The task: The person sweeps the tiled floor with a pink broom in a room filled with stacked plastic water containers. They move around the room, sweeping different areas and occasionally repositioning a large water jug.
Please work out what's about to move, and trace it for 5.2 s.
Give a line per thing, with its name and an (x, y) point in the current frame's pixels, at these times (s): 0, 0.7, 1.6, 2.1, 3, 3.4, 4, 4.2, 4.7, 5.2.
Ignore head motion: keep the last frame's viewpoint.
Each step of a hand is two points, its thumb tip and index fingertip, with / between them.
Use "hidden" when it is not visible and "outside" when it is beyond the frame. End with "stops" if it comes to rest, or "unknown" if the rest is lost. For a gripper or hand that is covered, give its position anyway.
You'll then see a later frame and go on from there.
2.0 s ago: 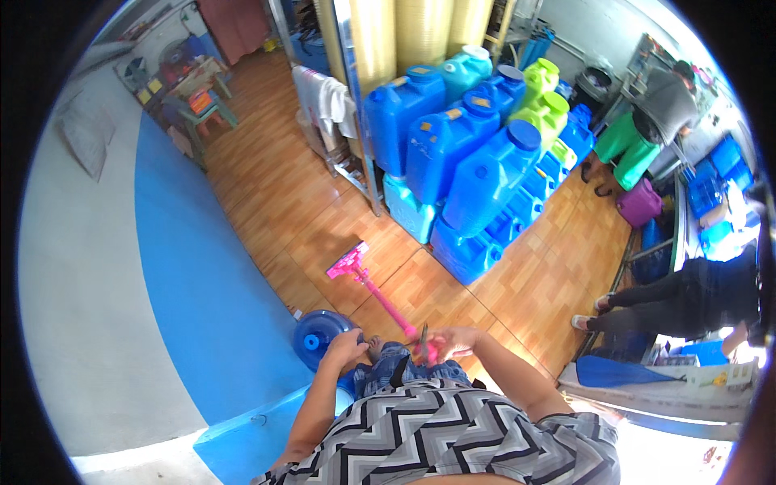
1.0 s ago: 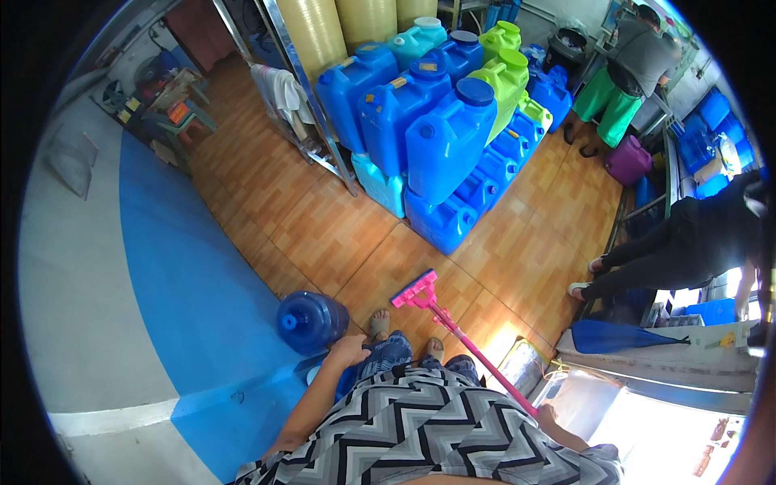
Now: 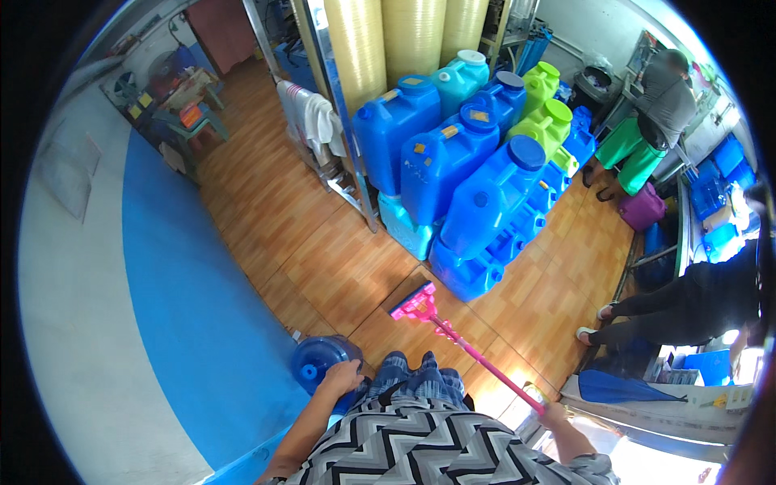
pink sponge mop: (468, 349) (327, 294) (546, 410) (588, 412) (589, 432) (594, 421) (498, 431) (502, 410) (558, 326) (524, 366)
left hand: (362, 377)/(356, 367) (319, 403)/(313, 390) (430, 396)/(431, 382) (533, 404)/(551, 377) (571, 404)/(588, 373) (525, 409)/(529, 386) (426, 377)/(421, 367) (404, 373)/(398, 365) (428, 321)/(424, 313) (393, 319)/(388, 315)
right hand: (535, 413)/(540, 409) (377, 329)/(376, 326) (581, 461)/(585, 456) (582, 417)/(593, 411) (598, 433)/(610, 428) (616, 439)/(620, 438) outside outside (533, 375)/(532, 377) (500, 454)/(500, 460)

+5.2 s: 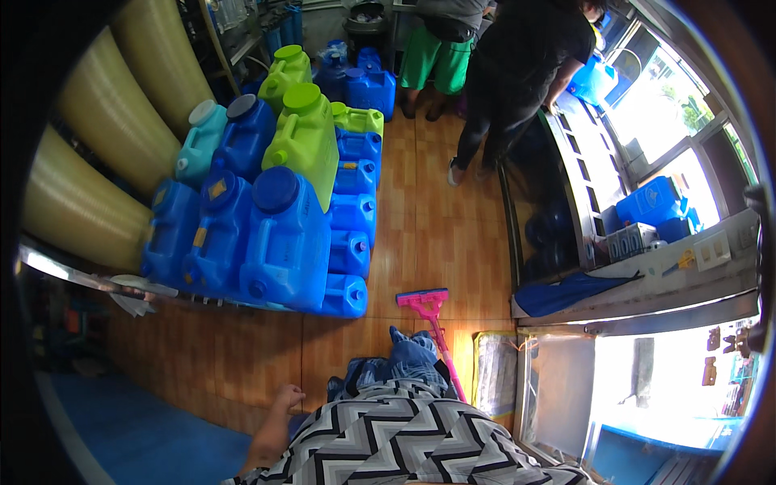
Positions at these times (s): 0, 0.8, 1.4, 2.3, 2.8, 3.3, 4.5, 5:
pink sponge mop: (444, 349) (422, 158) (424, 187) (462, 125) (479, 156) (447, 257) (432, 171) (455, 342)
left hand: (304, 396)/(300, 393) (319, 358)/(313, 362) (315, 356)/(310, 358) (319, 311)/(317, 316) (337, 307)/(338, 311) (353, 291)/(350, 289) (372, 268)/(371, 263) (365, 342)/(366, 336)
right hand: (478, 436)/(484, 439) (426, 191)/(427, 195) (431, 248)/(431, 250) (459, 143)/(460, 143) (477, 192)/(475, 196) (465, 354)/(468, 357) (445, 216)/(447, 222) (491, 421)/(493, 425)

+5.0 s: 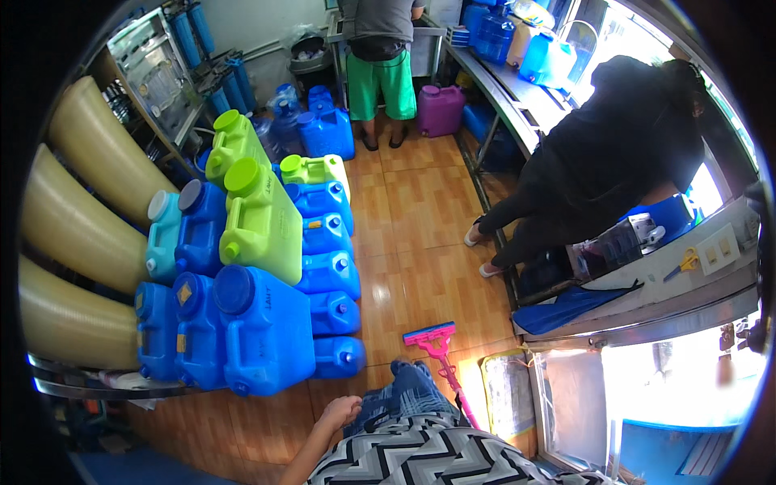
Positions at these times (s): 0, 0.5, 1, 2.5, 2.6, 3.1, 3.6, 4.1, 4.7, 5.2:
pink sponge mop: (455, 383) (458, 260) (449, 165) (446, 422) (461, 413) (516, 352) (362, 444) outside outside outside
left hand: (360, 408)/(360, 401) (374, 377)/(372, 372) (399, 394)/(392, 390) (429, 476)/(425, 471) (437, 476)/(432, 471) outside outside outside outside outside
right hand: (503, 454)/(507, 456) (470, 326)/(473, 330) (441, 187)/(442, 187) (523, 390)/(523, 383) (531, 372)/(532, 361) (521, 334)/(512, 323) (376, 451)/(372, 446) outside outside outside

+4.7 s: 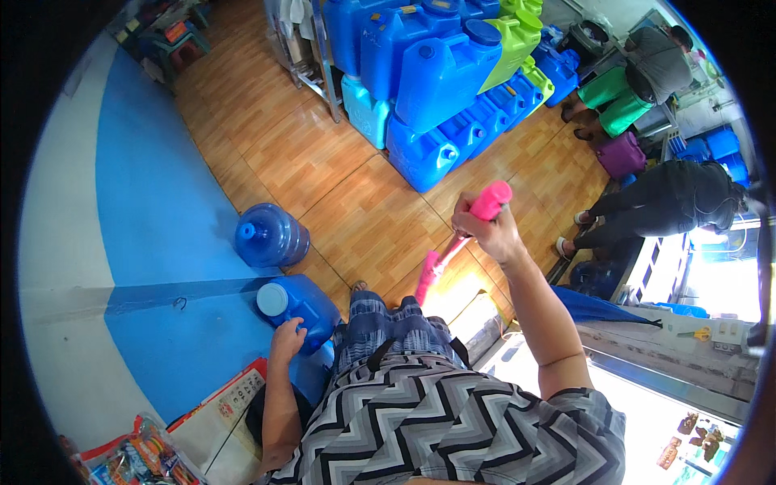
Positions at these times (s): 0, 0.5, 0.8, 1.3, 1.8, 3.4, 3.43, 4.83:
pink sponge mop: (453, 249) (382, 235) (295, 166) (386, 158) (551, 215) (308, 152) (311, 159) (293, 170)
left hand: (304, 330)/(300, 320) (297, 333)/(293, 323) (293, 337)/(289, 329) (316, 328)/(312, 318) (382, 317)/(376, 308) (410, 273)/(399, 275) (419, 272)/(408, 275) (443, 284)/(435, 290)
right hand: (453, 220)/(458, 223) (332, 188)/(343, 186) (249, 115)/(262, 114) (405, 130)/(411, 132) (566, 184)/(571, 187) (327, 164)/(315, 162) (333, 175)/(321, 173) (263, 109)/(255, 108)

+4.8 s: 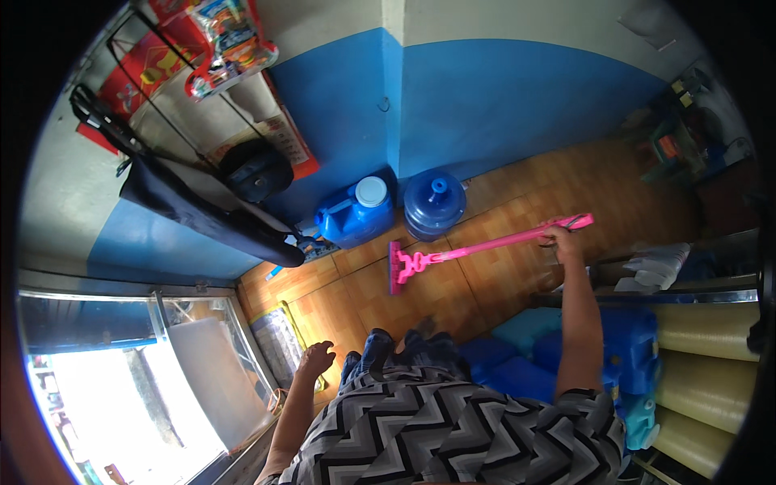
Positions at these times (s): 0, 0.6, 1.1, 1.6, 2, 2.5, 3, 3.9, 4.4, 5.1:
pink sponge mop: (479, 247) (543, 230) (570, 220) (558, 271) (514, 360) (360, 456) (322, 453) outside outside outside
round translucent blue water jug: (434, 204) (434, 204) (432, 204) (426, 209) (433, 226) (428, 302) (406, 379) outside outside outside
left hand: (334, 355)/(331, 345) (375, 303)/(373, 293) (422, 206)/(434, 190) (425, 203)/(432, 194) (446, 227)/(448, 217) (429, 308)/(439, 299) (408, 404)/(429, 402) outside outside outside
right hand: (548, 231)/(552, 222) (589, 201)/(593, 203) (588, 220)/(592, 224) (551, 279)/(553, 286) (499, 379)/(494, 396) (369, 460)/(365, 464) (327, 451)/(321, 451) outside outside outside

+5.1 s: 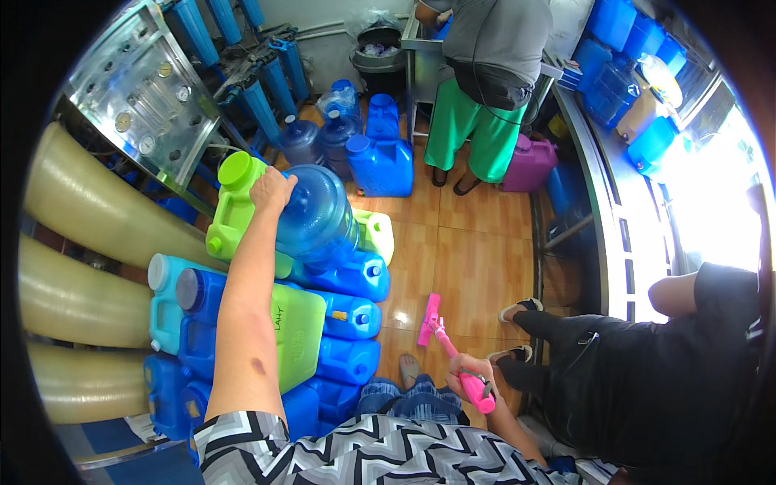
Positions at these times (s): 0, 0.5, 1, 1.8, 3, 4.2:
pink sponge mop: (450, 348) (460, 340) (481, 273) (420, 328) outside outside
left hand: (294, 178)/(272, 177) (288, 166)/(271, 169) (293, 184)/(271, 158) (272, 465)/(270, 443) outside outside
right hand: (448, 378)/(456, 377) (464, 364)/(473, 363) (564, 255)/(523, 244) (429, 368)/(431, 361) outside outside

